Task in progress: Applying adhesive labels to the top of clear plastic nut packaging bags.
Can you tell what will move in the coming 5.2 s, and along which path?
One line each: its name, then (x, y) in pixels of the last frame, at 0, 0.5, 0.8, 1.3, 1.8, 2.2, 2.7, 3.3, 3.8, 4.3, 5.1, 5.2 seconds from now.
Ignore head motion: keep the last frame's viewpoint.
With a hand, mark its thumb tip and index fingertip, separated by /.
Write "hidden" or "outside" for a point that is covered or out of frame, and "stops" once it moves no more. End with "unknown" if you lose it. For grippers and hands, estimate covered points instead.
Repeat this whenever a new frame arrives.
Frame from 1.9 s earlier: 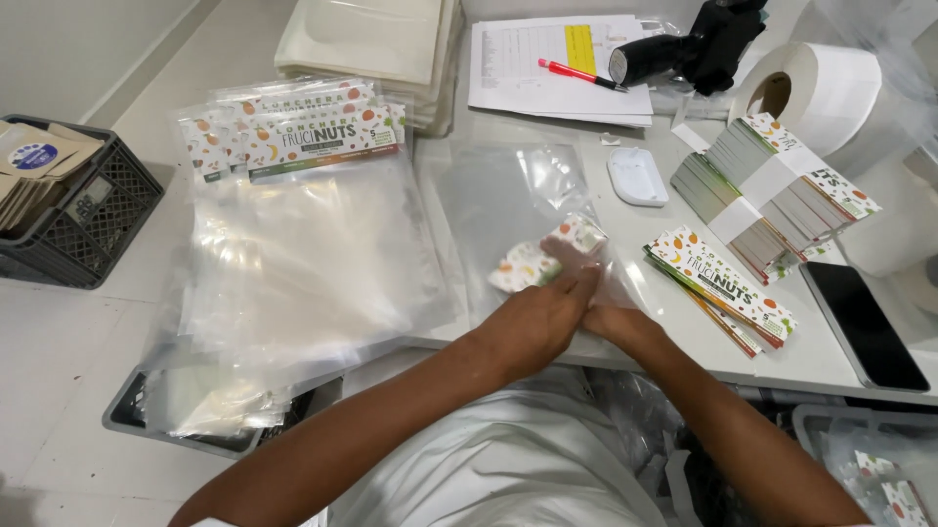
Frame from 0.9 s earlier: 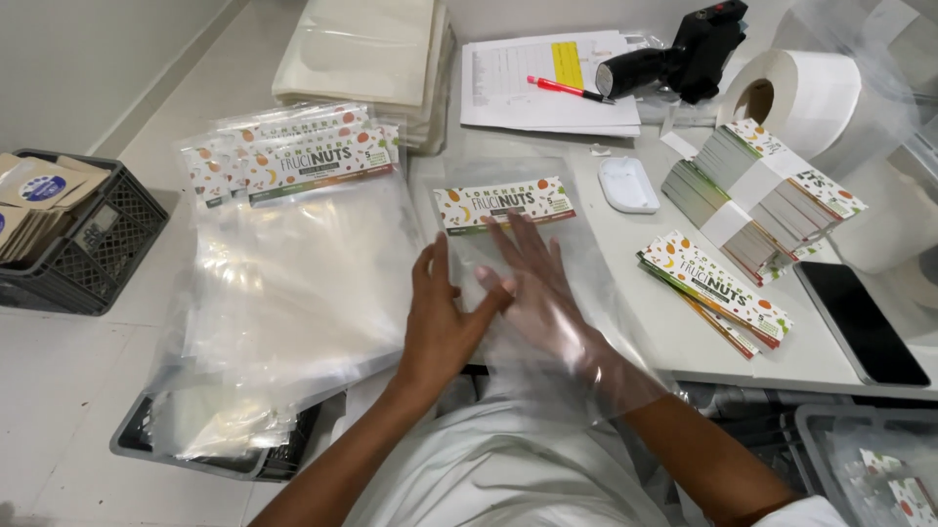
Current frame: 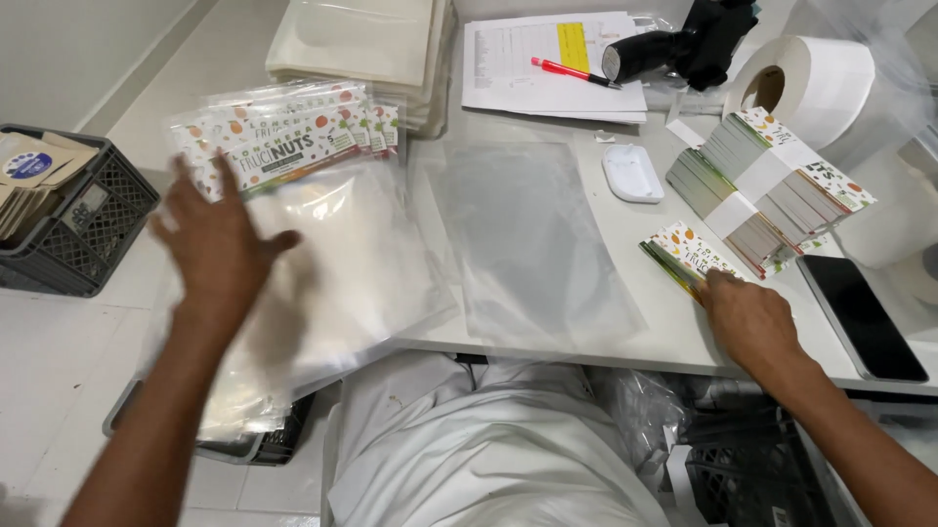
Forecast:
clear plastic bag: (531, 242) (531, 242) (532, 241) (527, 235) (539, 255) (540, 276) (331, 239) stops
fruit-print FructiNuts label: (699, 263) (712, 259) (626, 394) (535, 262) (510, 199) (499, 192) (305, 140) (315, 149) stops
clear plastic bag: hidden hidden hidden hidden hidden hidden (535, 239) (535, 239) (531, 240) (541, 248) (553, 277) (543, 276)
fruit-print FructiNuts label: hidden hidden (719, 277) (719, 277) (719, 277) (719, 277) (719, 277) (706, 268) (634, 408) (550, 246) (515, 195) (508, 194)
left hand: (310, 239)/(237, 166) (492, 350)/(508, 362) (548, 326)/(514, 317) (550, 326)/(581, 300) (586, 343)/(614, 308) (549, 308)/(496, 250) (318, 273)/(260, 194) (495, 383)/(528, 373) (553, 338)/(535, 326) (586, 316)/(602, 293) (559, 295)/(504, 255) (528, 287)/(472, 239)
right hand: (703, 288)/(719, 296) (718, 286)/(719, 272) (617, 404)/(592, 377) (560, 280)/(547, 276) (522, 252)/(521, 210) (481, 238)/(510, 192) (618, 300)/(622, 283) (698, 295)/(707, 286) (633, 411)/(608, 380) (556, 283)/(546, 249) (498, 243)/(528, 197) (493, 272)/(515, 210)

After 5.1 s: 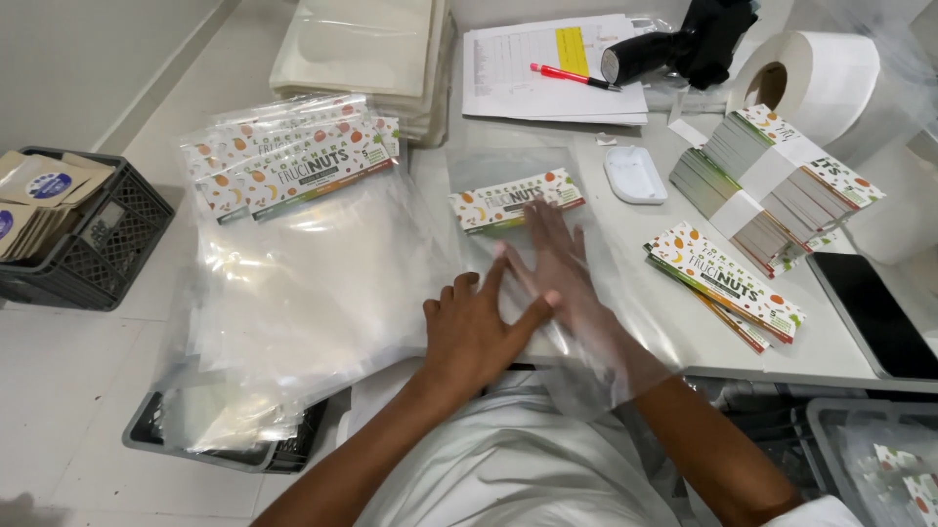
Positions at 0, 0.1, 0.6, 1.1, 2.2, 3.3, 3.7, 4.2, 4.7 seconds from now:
clear plastic bag: (554, 281) (543, 281) (334, 264) (328, 255) (328, 255) hidden hidden hidden hidden
fruit-print FructiNuts label: (514, 201) (507, 200) (304, 157) (305, 161) (305, 161) hidden hidden hidden hidden
clear plastic bag: hidden hidden (536, 245) (536, 245) (536, 263) (362, 246) (331, 246) stops
fruit-print FructiNuts label: (727, 278) (727, 278) (727, 278) (700, 261) (533, 230) (330, 150) (305, 152) stops
fruit-print FructiNuts label: hidden hidden hidden hidden (718, 271) (718, 271) (718, 271) (711, 257) (568, 302)
left hand: (557, 300)/(504, 261) (527, 293)/(471, 246) (292, 271)/(238, 196) (484, 356)/(517, 345) (585, 338)/(613, 314) (357, 274)/(300, 191) (432, 294)/(403, 247) (540, 348)/(529, 343) (562, 320)/(583, 306)
right hand: (499, 249)/(529, 202) (495, 278)/(515, 215) (653, 291)/(676, 255) (702, 293)/(713, 286) (541, 275)/(537, 259) (570, 332)/(557, 315) (711, 296)/(726, 293) (718, 282)/(719, 267) (583, 326)/(562, 319)

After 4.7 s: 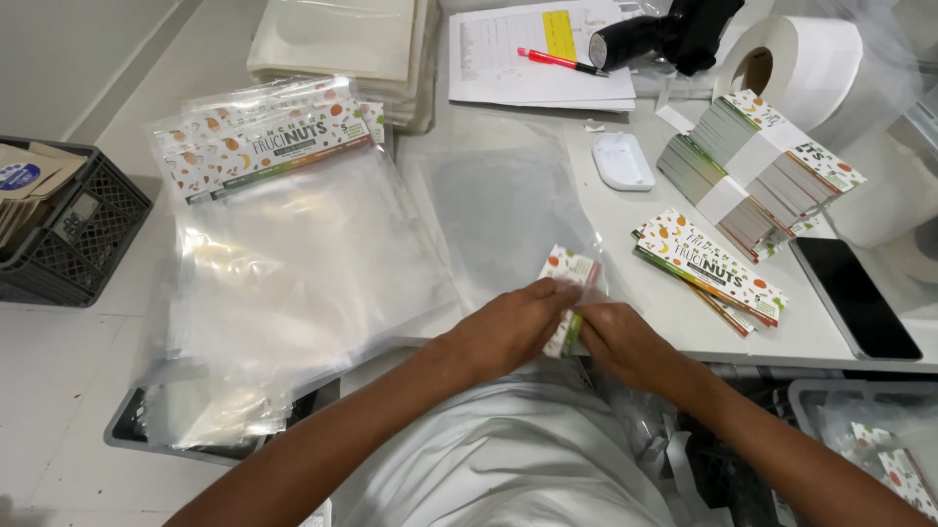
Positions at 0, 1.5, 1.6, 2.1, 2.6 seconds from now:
clear plastic bag: (516, 242) (339, 247) (338, 246) (341, 255) (341, 255)
fruit-print FructiNuts label: (566, 297) (307, 142) (306, 145) (317, 156) (317, 156)
fruit-print FructiNuts label: (714, 265) (714, 265) (714, 265) (701, 256) (620, 389)
left hand: (557, 314)/(578, 300) (308, 274)/(257, 201) (310, 267)/(248, 189) (493, 355)/(510, 365) (555, 344)/(532, 330)
right hand: (578, 319)/(557, 313) (644, 289)/(647, 273) (686, 286)/(708, 281) (722, 279)/(721, 270) (610, 386)/(583, 370)

